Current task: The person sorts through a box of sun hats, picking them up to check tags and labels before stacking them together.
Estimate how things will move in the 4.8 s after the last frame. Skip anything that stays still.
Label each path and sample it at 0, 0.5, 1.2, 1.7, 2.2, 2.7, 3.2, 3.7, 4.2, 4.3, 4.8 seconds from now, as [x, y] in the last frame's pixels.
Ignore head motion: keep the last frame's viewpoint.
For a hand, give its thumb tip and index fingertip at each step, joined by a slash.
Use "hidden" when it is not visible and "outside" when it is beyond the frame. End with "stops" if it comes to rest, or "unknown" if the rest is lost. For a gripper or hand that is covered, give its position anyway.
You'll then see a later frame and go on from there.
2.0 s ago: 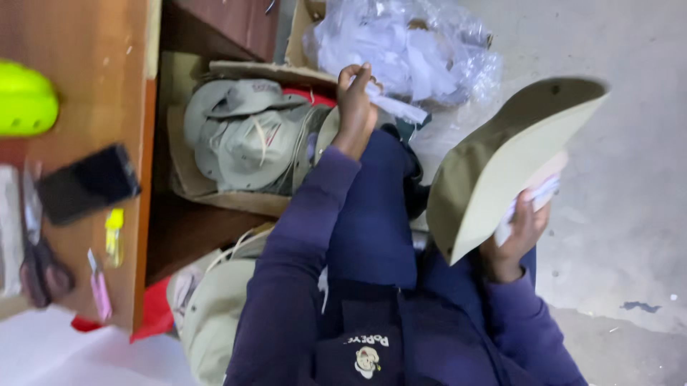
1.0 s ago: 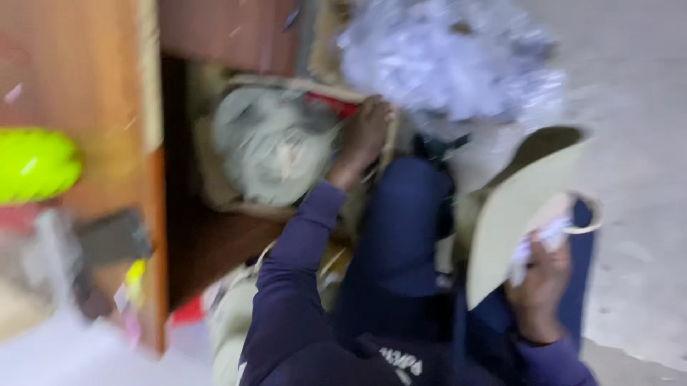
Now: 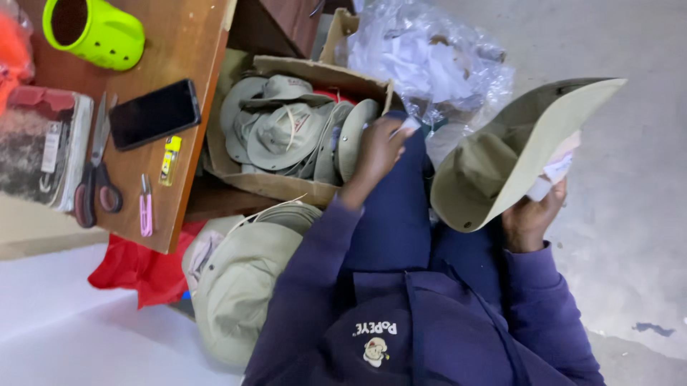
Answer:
khaki sun hat with cord: [515, 152] [478, 156] [421, 153] [412, 158] [400, 184] [399, 189] [280, 252] [232, 296] [205, 300] stops
small white backing scrap: [409, 125] [399, 73] hidden hidden hidden hidden hidden hidden hidden hidden hidden
crumpled white backing piece: hidden hidden [422, 203] [410, 233] [410, 263] [373, 238] [369, 195] [366, 160] [364, 133] [381, 109] hidden
left hand: [410, 129]/[409, 132] [399, 57]/[404, 64] [427, 208]/[410, 222] [415, 224]/[411, 241] [416, 268]/[398, 280] [378, 240]/[373, 248] [234, 281]/[228, 283] [161, 287]/[151, 305] [365, 127]/[368, 142] [382, 107]/[384, 116] [379, 68]/[378, 66]
right hand: [535, 167]/[552, 152] [480, 175]/[496, 165] [424, 187]/[436, 181] [411, 209]/[415, 213] [414, 246]/[420, 252] [432, 215]/[415, 210] [410, 211]/[413, 195] [396, 216]/[396, 209] [400, 214]/[404, 212] [402, 218]/[407, 219] [409, 218]/[425, 217]

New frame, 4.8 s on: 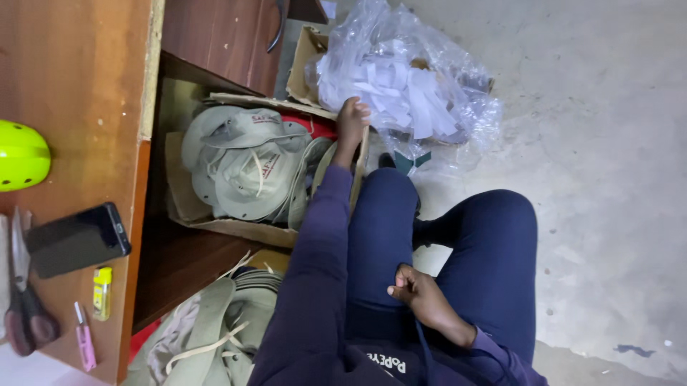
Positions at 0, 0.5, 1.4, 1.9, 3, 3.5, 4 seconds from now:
khaki sun hat with SAF Africa logo: [325, 166] [328, 173] [415, 253] [446, 288] [451, 287] [443, 256] [454, 285]
pink thread snips: [84, 338] [84, 338] [84, 338] [84, 338] [84, 338] [84, 338] [60, 348]
left hand: [361, 101]/[360, 94] [320, 189]/[293, 177] [326, 278]/[346, 286] outside/[439, 341] [405, 260]/[417, 250] [191, 266]/[192, 257] [171, 318]/[170, 301]
right hand: [388, 289]/[404, 290] [380, 288]/[390, 286] [462, 287]/[432, 279] [488, 290]/[454, 272] [534, 338]/[479, 294] [458, 290]/[456, 279] [487, 319]/[469, 294]

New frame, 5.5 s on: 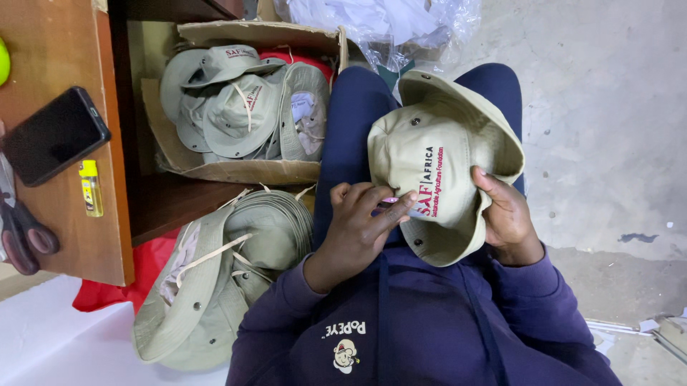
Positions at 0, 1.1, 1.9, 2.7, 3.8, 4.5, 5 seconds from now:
right hand: [470, 167]/[449, 160] [467, 168]/[448, 161] [467, 171]/[446, 166] [463, 183]/[447, 167] [463, 179]/[445, 169] stops

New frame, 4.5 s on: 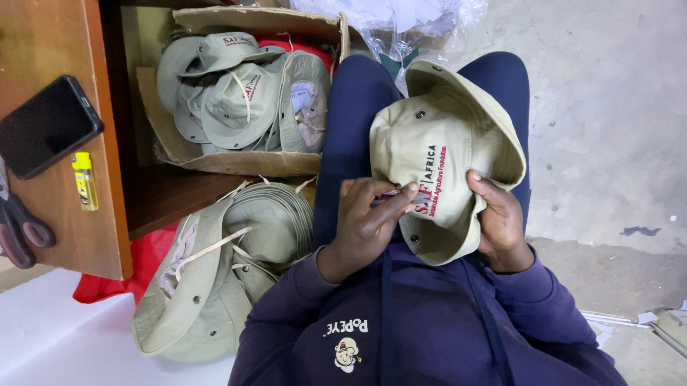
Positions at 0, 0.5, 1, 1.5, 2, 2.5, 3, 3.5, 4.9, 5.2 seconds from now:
left hand: [413, 207]/[417, 188] [408, 203]/[413, 187] [412, 213]/[414, 192] [412, 216]/[418, 193] [411, 215]/[416, 194] [414, 213]/[418, 192] [411, 209]/[416, 194] [411, 209]/[417, 194] [397, 212]/[401, 195] [393, 210]/[399, 194]
right hand: [469, 172]/[451, 161] [465, 171]/[447, 159] [454, 193]/[451, 173] [439, 198]/[443, 171] [437, 196]/[442, 167] [438, 197]/[445, 171] [442, 203]/[448, 179] [438, 204]/[442, 180] [452, 207]/[430, 186] [454, 212]/[438, 191]

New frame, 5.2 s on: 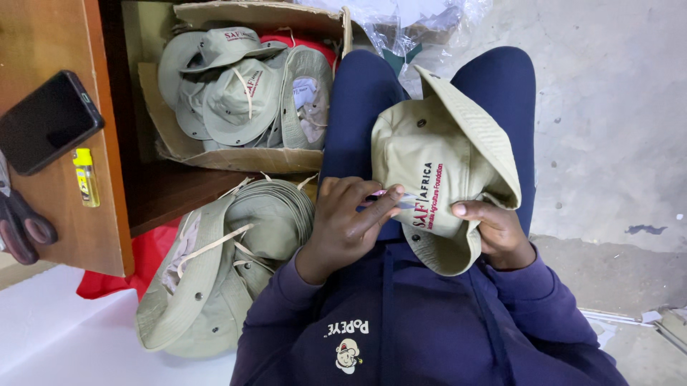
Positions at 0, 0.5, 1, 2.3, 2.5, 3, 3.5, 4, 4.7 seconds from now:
left hand: [397, 207]/[402, 191] [400, 210]/[405, 195] [396, 208]/[399, 199] [399, 221]/[399, 199] [401, 221]/[400, 199] [401, 216]/[401, 197] [398, 216]/[400, 198] [398, 210]/[402, 198] [395, 208]/[402, 200]
right hand: [458, 209]/[442, 188] [452, 214]/[436, 194] [442, 209]/[435, 183] [434, 215]/[440, 192] [429, 216]/[436, 189] [425, 219]/[434, 190] [425, 218]/[433, 187] [425, 220]/[432, 194] [422, 221]/[431, 198]

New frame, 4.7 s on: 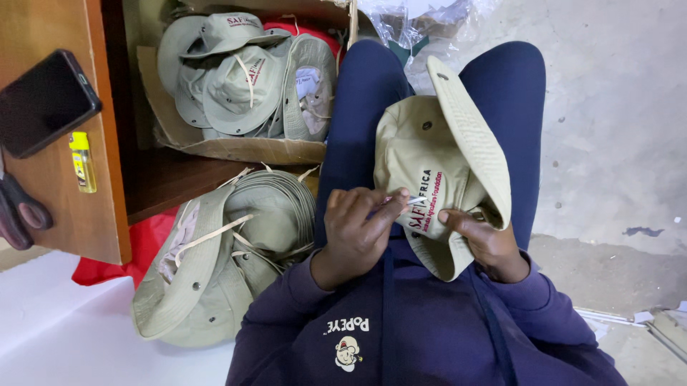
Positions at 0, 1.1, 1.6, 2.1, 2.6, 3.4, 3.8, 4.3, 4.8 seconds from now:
right hand: [426, 218]/[435, 195] [440, 203]/[439, 192] [446, 205]/[441, 198] [431, 217]/[439, 191] [428, 217]/[439, 192] [456, 212]/[433, 214] [452, 225]/[429, 220] [456, 225]/[436, 229] [463, 224]/[445, 231]

